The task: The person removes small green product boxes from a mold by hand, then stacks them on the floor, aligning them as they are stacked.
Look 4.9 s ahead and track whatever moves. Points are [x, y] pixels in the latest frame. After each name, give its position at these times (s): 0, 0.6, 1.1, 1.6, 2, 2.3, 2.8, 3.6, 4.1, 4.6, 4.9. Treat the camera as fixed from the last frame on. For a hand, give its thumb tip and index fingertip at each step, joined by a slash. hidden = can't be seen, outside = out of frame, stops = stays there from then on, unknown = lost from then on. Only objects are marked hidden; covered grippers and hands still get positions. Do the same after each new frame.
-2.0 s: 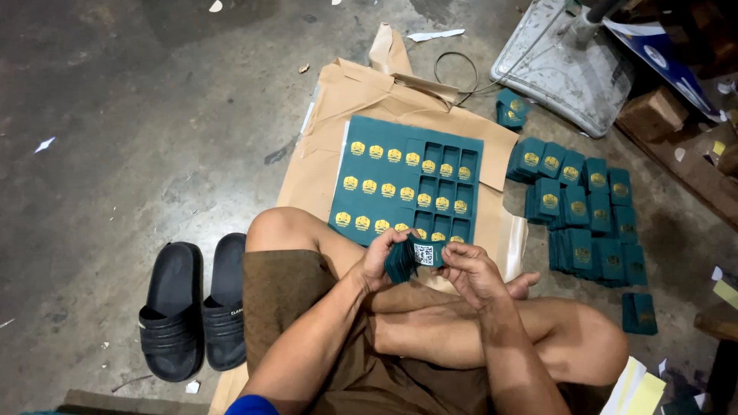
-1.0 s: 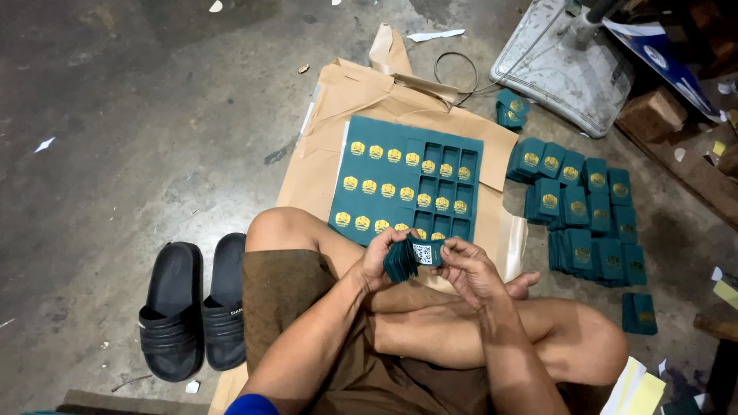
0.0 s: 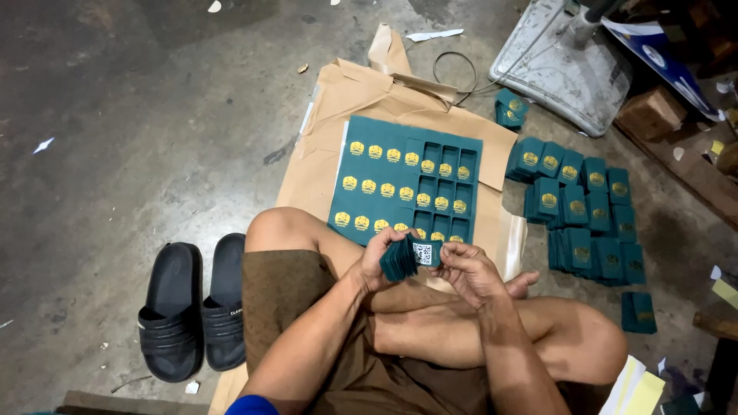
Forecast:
stack of green cards: [411, 257] [410, 252] [411, 250] [413, 247] [417, 242] [387, 240] [437, 250] [393, 248] [394, 255] [403, 251] [403, 244]
green card with QR code: hidden [425, 247] [425, 243] [423, 240] [436, 240] [488, 237] outside hidden hidden hidden hidden
green card with QR code: [513, 105] [513, 105] [513, 105] [513, 105] [513, 105] [513, 105] [513, 105] [513, 105] [502, 115] [512, 107] [522, 140]
left hand: [402, 233]/[415, 240] [401, 231]/[415, 237] [398, 228]/[411, 234] [398, 226]/[404, 233] [396, 222]/[401, 236] [380, 222]/[381, 229] [562, 313]/[562, 328] [389, 226]/[398, 237] [385, 228]/[395, 241] [395, 225]/[405, 236] [398, 220]/[408, 232]
right hand: [447, 250]/[438, 249] [441, 244]/[439, 235] [429, 257]/[431, 242] [436, 243]/[438, 236] [450, 240]/[455, 234] [493, 248]/[496, 239] outside [599, 203]/[600, 195] [508, 108]/[530, 98] [521, 106]/[530, 100] [559, 165]/[557, 152]

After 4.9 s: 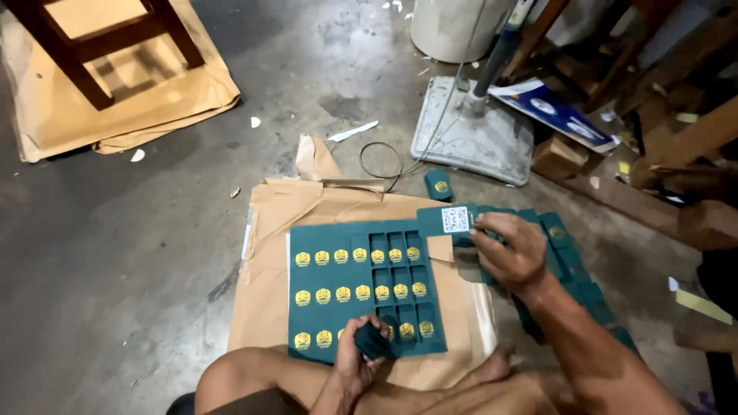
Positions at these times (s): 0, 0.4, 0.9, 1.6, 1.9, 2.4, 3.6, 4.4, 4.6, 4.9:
stack of green cards: [372, 341] [369, 348] [378, 343] [374, 348] [374, 351] [381, 355] [384, 360] [382, 365] [381, 364] [383, 348]
green card with QR code: [449, 220] [432, 290] [378, 332] hidden hidden hidden hidden hidden hidden hidden
left hand: [362, 317]/[375, 327] [361, 322]/[381, 327] [359, 323]/[370, 332] [360, 321]/[357, 312] [363, 323]/[368, 318] [365, 320]/[380, 332] [371, 330]/[394, 351] [372, 333]/[392, 342] [371, 333]/[392, 348] [362, 322]/[370, 325]
right hand: [480, 242]/[472, 235] [451, 315]/[451, 312] [403, 357]/[388, 345] [380, 358]/[382, 324] [381, 358]/[384, 320] [385, 355]/[380, 337] [410, 329]/[402, 335] [415, 332]/[414, 338] [415, 332]/[412, 340] [397, 338]/[392, 334]

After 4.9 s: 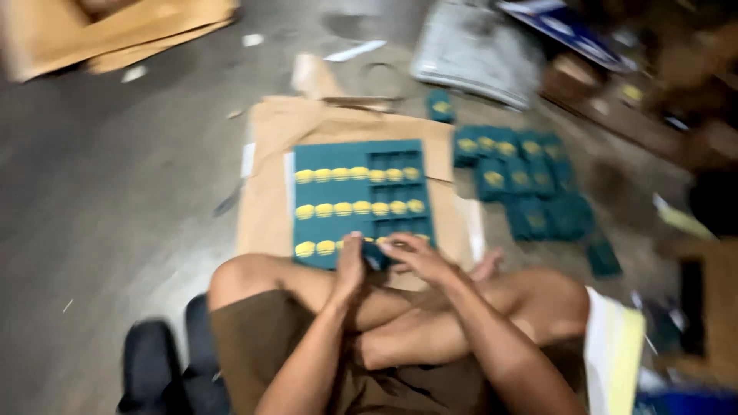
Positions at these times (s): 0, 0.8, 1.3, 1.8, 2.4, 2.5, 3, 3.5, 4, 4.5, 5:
stack of green cards: [375, 254] [438, 219] [611, 257] [599, 253] [587, 252] [587, 252] [589, 247] [601, 249] stops
left hand: [355, 235]/[363, 240] [362, 232]/[381, 219] [367, 235]/[378, 223] [368, 236]/[377, 224] [366, 238]/[375, 226] [367, 237]/[376, 226] [364, 236]/[366, 227] [364, 242]/[340, 171] [357, 249]/[331, 176] stops
right hand: [388, 245]/[384, 243] [442, 243]/[452, 237] [612, 265]/[633, 268] [593, 262]/[625, 252] [581, 263]/[610, 254] [582, 266]/[611, 254] [582, 267]/[610, 242] [513, 198]/[532, 165] [361, 177]/[372, 162] [367, 176]/[377, 175] [365, 159]/[367, 169]

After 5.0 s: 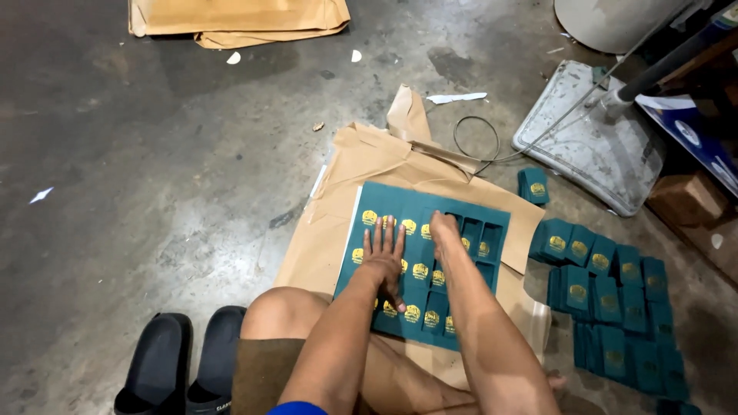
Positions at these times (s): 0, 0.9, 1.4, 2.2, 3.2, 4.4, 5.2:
left hand: [399, 311]/[400, 224] [405, 212]/[406, 201] [402, 211]/[404, 197] [424, 233]/[410, 214] [426, 235]/[415, 215] [410, 256]/[413, 204] [411, 256]/[413, 205]
right hand: [435, 211]/[432, 219] [430, 207]/[418, 216] [429, 212]/[422, 215] [434, 202]/[420, 199] [422, 234]/[420, 207] [432, 243]/[423, 221] [420, 234]/[424, 224]

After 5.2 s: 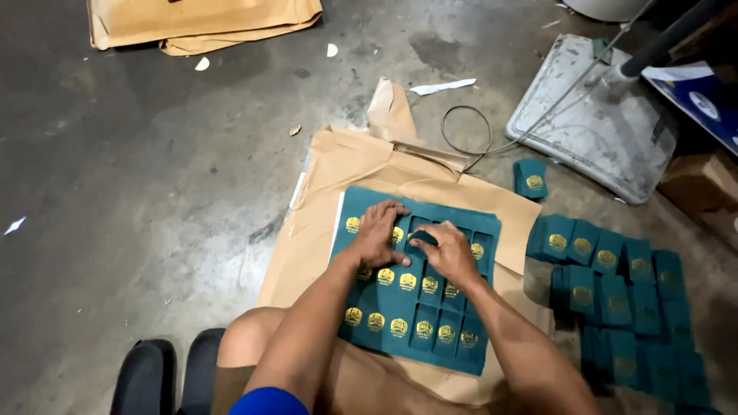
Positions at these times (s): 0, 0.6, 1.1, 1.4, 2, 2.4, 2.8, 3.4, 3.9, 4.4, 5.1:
stack of green cards: [423, 239] [421, 239] [469, 238] [464, 287] [423, 353] [428, 351] stops
left hand: [406, 263]/[407, 209] [406, 263]/[405, 208] [412, 264]/[414, 209] [444, 325]/[440, 239] [414, 316]/[414, 317] [416, 317]/[431, 333] [416, 319]/[434, 345] [416, 322]/[433, 349] [417, 320]/[431, 340] [419, 319]/[441, 340] [415, 319]/[442, 337]
right hand: [414, 241]/[418, 230] [419, 250]/[418, 231] [454, 234]/[450, 231] [459, 279]/[469, 261] [433, 381]/[435, 343] [436, 365]/[437, 353] [452, 348]/[448, 352] [463, 346]/[448, 346] [469, 344]/[451, 344] [446, 352]/[443, 341] [452, 347]/[442, 350]

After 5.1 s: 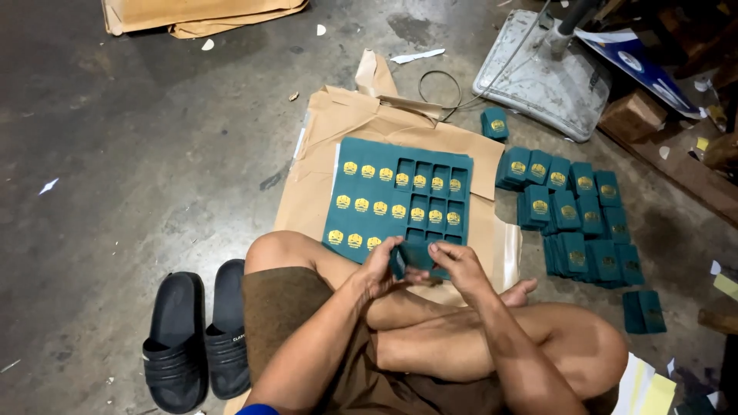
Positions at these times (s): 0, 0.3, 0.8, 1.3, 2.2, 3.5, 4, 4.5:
stack of green cards: [415, 258] [408, 261] [418, 252] [410, 255] [414, 258] [414, 263] [417, 255] [457, 241]
left hand: [399, 236]/[423, 251] [390, 235]/[400, 237] [395, 227]/[403, 231] [395, 232]/[403, 243] [397, 237]/[409, 248] [418, 249]/[415, 243] [441, 283]/[440, 238] [449, 296]/[426, 220]
right hand: [432, 250]/[424, 255] [437, 243]/[421, 259] [422, 257]/[425, 242] [424, 255]/[419, 244] [437, 255]/[431, 256] [417, 268]/[425, 266] [412, 259]/[415, 256] [456, 260]/[470, 254]

